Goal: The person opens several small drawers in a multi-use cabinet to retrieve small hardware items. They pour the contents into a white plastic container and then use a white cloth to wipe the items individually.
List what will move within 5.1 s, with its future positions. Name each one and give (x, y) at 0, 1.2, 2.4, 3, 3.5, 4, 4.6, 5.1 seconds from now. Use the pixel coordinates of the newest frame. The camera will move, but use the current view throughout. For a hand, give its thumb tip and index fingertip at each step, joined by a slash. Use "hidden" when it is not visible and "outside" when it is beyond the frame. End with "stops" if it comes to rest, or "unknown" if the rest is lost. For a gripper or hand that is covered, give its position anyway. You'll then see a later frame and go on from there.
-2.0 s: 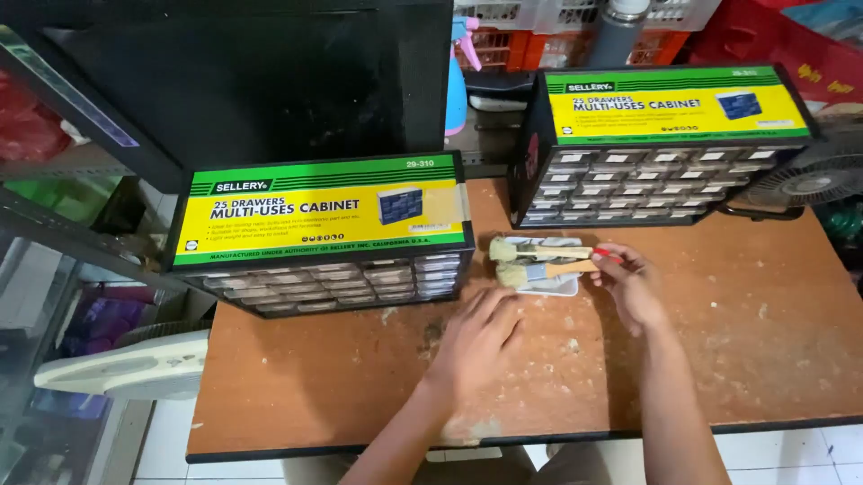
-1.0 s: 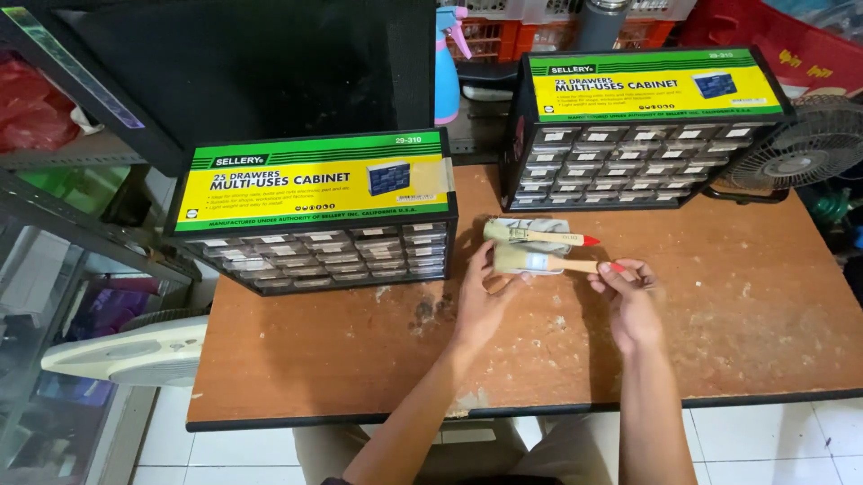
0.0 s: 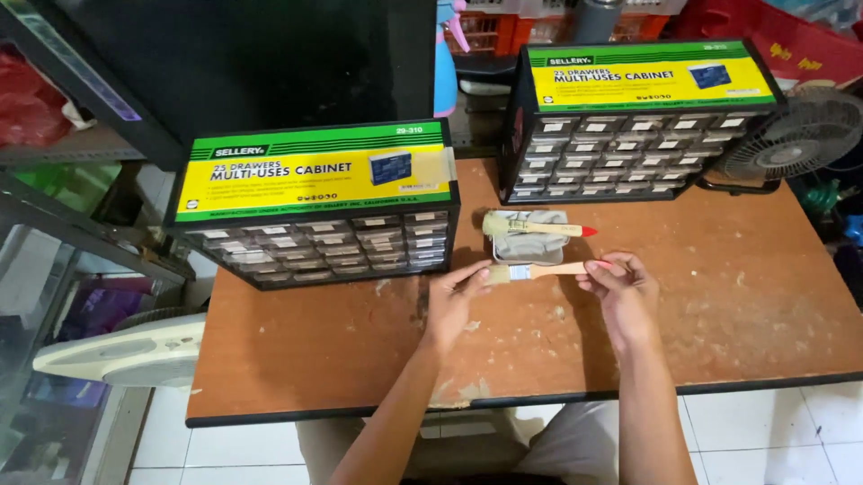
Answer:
flat paintbrush with red tip: (545, 271) (535, 293) (532, 303) (532, 307) (530, 304) (532, 309) (530, 305) (524, 290)
round brush with red tip: (539, 228) (600, 227) (617, 238) stops
white plastic container: (529, 241) (529, 241) (531, 234) (512, 241) (515, 244) (516, 243) (514, 259) (507, 248)
left hand: (488, 272)/(488, 260) (472, 274)/(478, 265) (468, 276)/(475, 267) (470, 276)/(478, 268) (467, 274)/(474, 267) (471, 276)/(479, 269) (468, 276)/(476, 268) (471, 270)/(477, 260)
right hand: (589, 265)/(605, 256) (597, 235)/(607, 224) (551, 247)/(573, 210) (541, 230)/(538, 206) (515, 275)/(505, 260) (545, 228)/(554, 207) (508, 260)/(524, 225) (508, 238)/(514, 203)

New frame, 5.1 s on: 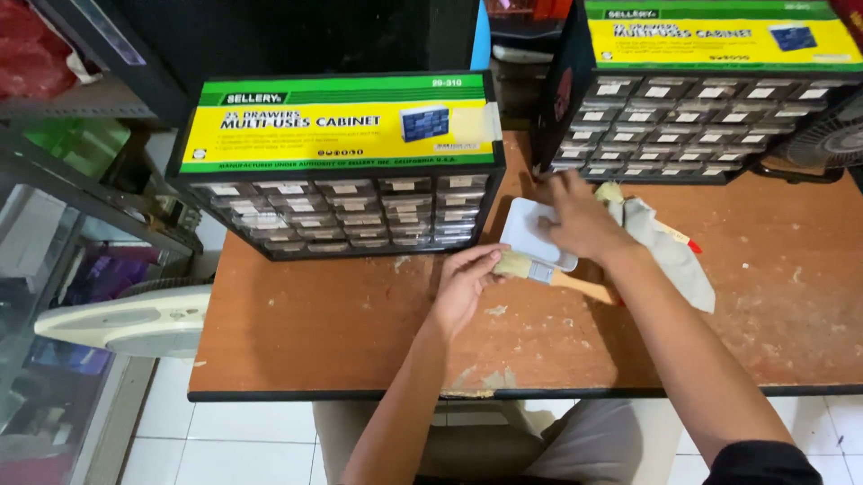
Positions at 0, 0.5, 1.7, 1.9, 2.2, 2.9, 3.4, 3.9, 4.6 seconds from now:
flat paintbrush with red tip: (556, 279) (608, 232) (584, 227) (567, 229) stops
clear drawer of white components: (272, 234) (272, 234) (272, 234) (272, 234) (272, 234) (272, 234) (272, 247) (268, 267) (265, 282)
left hand: (500, 254)/(505, 244) (488, 251)/(501, 247) (487, 269)/(496, 264) (477, 282)/(486, 278) (357, 273)/(371, 263) (266, 276)/(262, 262) (261, 273)/(266, 248) (261, 297)/(266, 300) (249, 317)/(235, 324)
right hand: (541, 221)/(548, 183) (582, 239)/(606, 229) (602, 238)/(600, 222) (597, 243)/(594, 224) (594, 242)/(593, 222) (593, 244)/(591, 224) (593, 246)/(591, 225) (591, 250)/(587, 228) (596, 251)/(580, 232)

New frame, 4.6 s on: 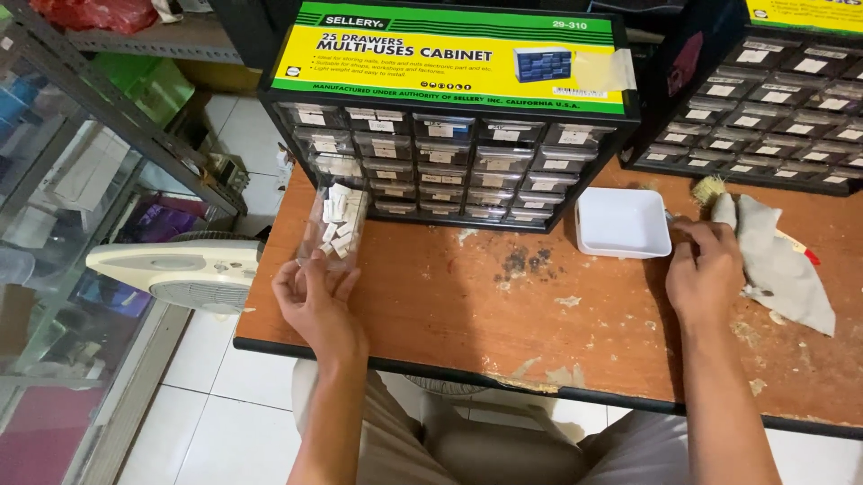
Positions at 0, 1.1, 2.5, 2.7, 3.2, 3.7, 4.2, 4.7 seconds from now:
clear drawer of white components: (334, 226) (331, 222) (343, 184) stops
clear drawer of white components: (337, 167) (337, 167) (337, 165) (331, 180) (327, 205) (330, 179) (335, 163) (335, 164)
left hand: (314, 259)/(298, 266) (303, 249)/(301, 234) (315, 181)/(340, 167) (311, 205)/(326, 215) (312, 239)/(314, 286) (319, 212)/(335, 202) (326, 198)/(344, 170) (371, 219)/(379, 200)

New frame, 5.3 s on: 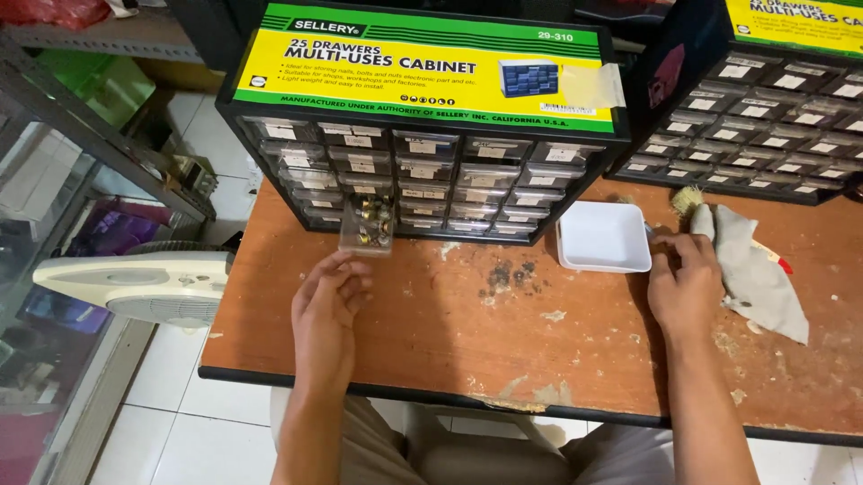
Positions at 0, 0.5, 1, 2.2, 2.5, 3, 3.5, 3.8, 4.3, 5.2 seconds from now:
clear drawer of dark and gold components: (368, 225) (373, 205) stops
clear drawer of tan components: (361, 163) (361, 163) (361, 163) (356, 181) (353, 197) (349, 196) (343, 207) (345, 209) (419, 277) (460, 281)
left hand: (341, 271)/(353, 257) (376, 234)/(389, 210) (407, 277)/(417, 253) (319, 228)/(356, 209) (325, 243)/(334, 241) (329, 232)/(318, 198) (310, 235)/(294, 211) (284, 226)/(283, 212) (356, 313)/(372, 269) (236, 161)/(270, 122)

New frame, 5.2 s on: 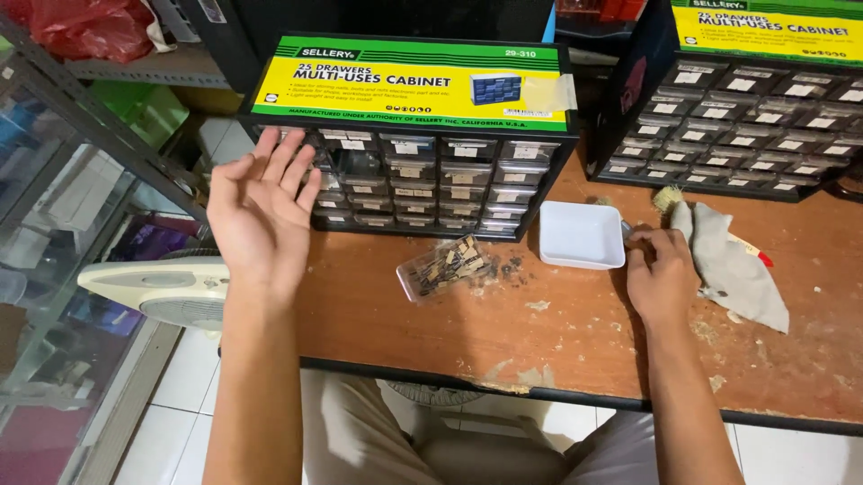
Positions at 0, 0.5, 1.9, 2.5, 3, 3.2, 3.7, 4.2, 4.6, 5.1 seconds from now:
clear drawer of green components: (287, 137) (271, 172) (280, 169) (264, 185) (243, 224) (304, 263) (335, 266) stops
clear drawer of black wire-leaded components: (304, 162) (304, 162) (304, 162) (304, 162) (304, 162) (304, 162) (304, 162) (306, 158) (295, 180) (293, 191)
left hand: (248, 160)/(277, 130) (212, 237)/(241, 210) (317, 192)/(230, 164) (288, 204)/(207, 182) (222, 259)/(181, 217) (298, 296)/(263, 256) (328, 298)/(290, 256) (276, 157)/(296, 161) (273, 206)/(282, 217) (320, 208)/(263, 188)

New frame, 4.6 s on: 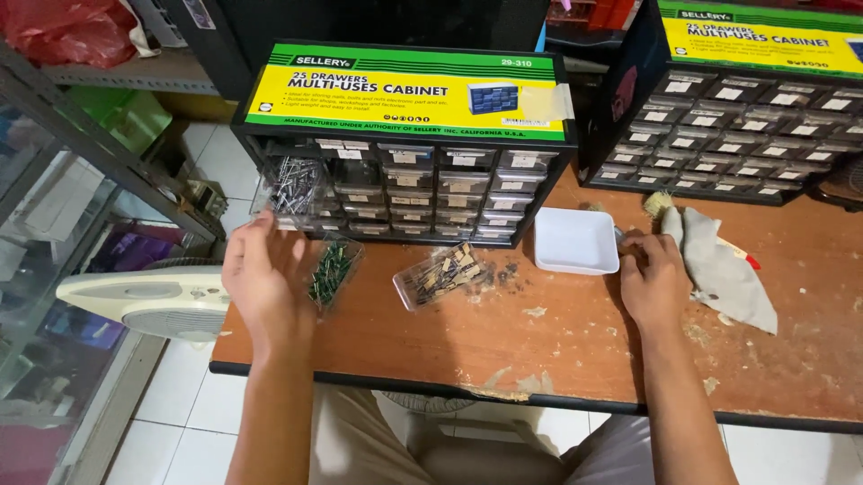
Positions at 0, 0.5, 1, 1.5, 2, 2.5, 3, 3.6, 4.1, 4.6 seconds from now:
clear drawer of black wire-leaded components: (291, 190) (294, 204) (286, 211) (297, 235) (457, 292) (566, 266) (618, 214) (612, 192) (621, 187) (613, 194)
left hand: (269, 217)/(278, 228) (317, 218)/(258, 199) (296, 223)/(229, 215) (275, 257)/(235, 245) (446, 342)/(408, 293) (524, 320)/(524, 257) (562, 273)/(544, 212) (586, 267)/(581, 262) (602, 277)/(569, 208) (602, 271)/(570, 206)
right hand: (629, 256)/(626, 247) (633, 254)/(627, 246) (631, 255)/(626, 247) (636, 260)/(627, 246) (651, 250)/(647, 240) (633, 213)/(611, 200) (640, 203)/(617, 196) (647, 193)/(620, 173) (653, 197)/(639, 172) (630, 213)/(626, 182)

